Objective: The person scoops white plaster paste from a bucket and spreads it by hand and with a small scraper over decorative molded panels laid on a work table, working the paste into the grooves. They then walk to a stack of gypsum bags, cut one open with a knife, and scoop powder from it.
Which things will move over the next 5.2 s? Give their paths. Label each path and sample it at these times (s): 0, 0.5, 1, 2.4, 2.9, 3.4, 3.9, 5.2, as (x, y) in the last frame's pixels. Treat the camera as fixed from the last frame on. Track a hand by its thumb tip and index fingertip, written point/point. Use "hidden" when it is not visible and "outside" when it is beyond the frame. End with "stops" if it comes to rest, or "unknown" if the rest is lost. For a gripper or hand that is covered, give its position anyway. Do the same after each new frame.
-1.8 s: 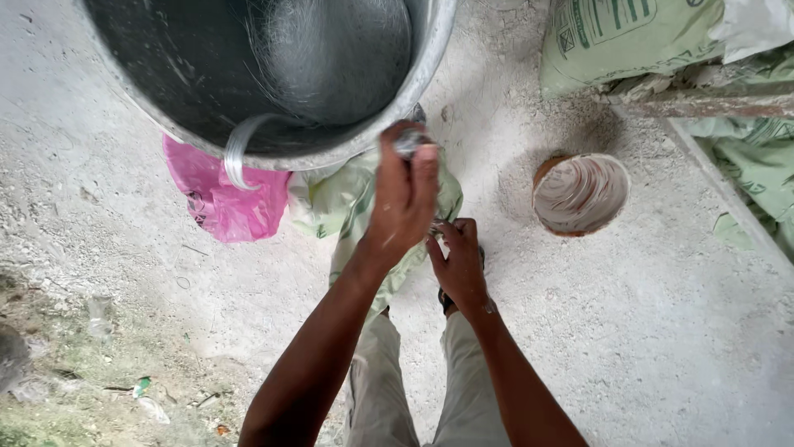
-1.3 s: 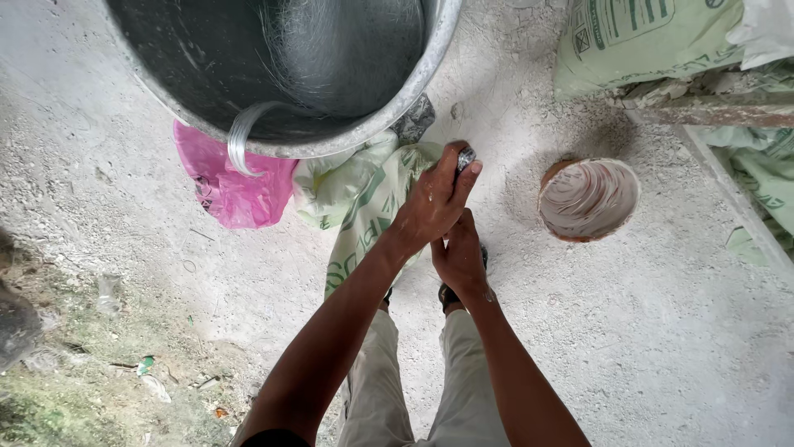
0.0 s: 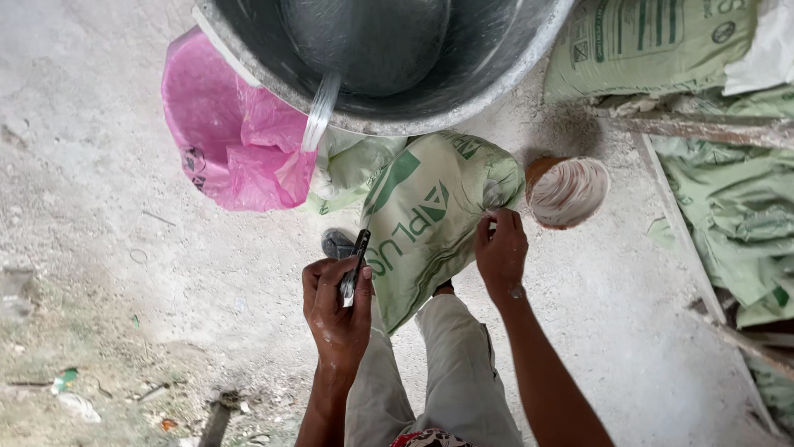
black-handled knife: (356, 261) (417, 236) (461, 227) (477, 234) (460, 227) (483, 226) (488, 236) (472, 242)
light green APLUS sack: (428, 217) (432, 218) (445, 214) (449, 221) (442, 232) (439, 203) (434, 200) (444, 212)
thin white stitching string: hidden hidden hidden (491, 262) (492, 261) (461, 274) (458, 241) (478, 262)
left hand: (369, 274)/(358, 262) (386, 267)/(379, 240) (437, 227)/(444, 214) (457, 234)/(466, 225) (428, 225)/(445, 219) (456, 231)/(464, 219) (466, 234)/(479, 226) (448, 235)/(456, 231)
right hand: (485, 215)/(492, 215) (491, 250)/(488, 254) (488, 254)/(480, 260) (495, 264)/(492, 271) (495, 265)/(491, 274) (470, 281)/(461, 287) (456, 239)/(447, 237) (484, 265)/(469, 273)

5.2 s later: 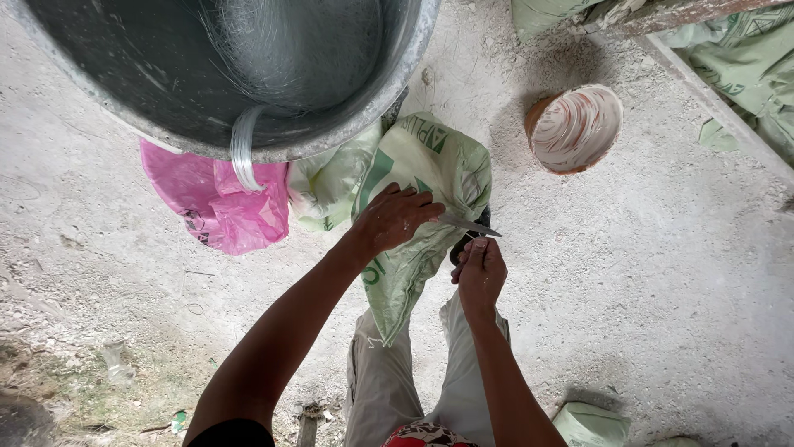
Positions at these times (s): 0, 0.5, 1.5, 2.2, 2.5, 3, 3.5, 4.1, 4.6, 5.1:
black-handled knife: (454, 221) (461, 239) (425, 224) (317, 253) (234, 251) (208, 185) stops
light green APLUS sack: (419, 199) (416, 196) (421, 206) (402, 195) stops
thin white stitching string: (473, 237) (457, 247) (473, 249) (434, 344) (450, 309) (463, 279) hidden hidden hidden (772, 95)
left hand: (432, 221)/(440, 213) (434, 234)/(453, 227) (404, 223)/(420, 216) (309, 280)/(301, 252) (239, 252)/(211, 242) (232, 253)/(205, 246) (426, 293)/(426, 269) unknown
right hand: (480, 239)/(466, 251) (461, 249)/(456, 252) (487, 253)/(477, 260) (496, 378)/(502, 386) (489, 292)/(487, 301) (467, 317)/(473, 301) (524, 364)/(510, 364) (605, 288)/(575, 283) outside outside

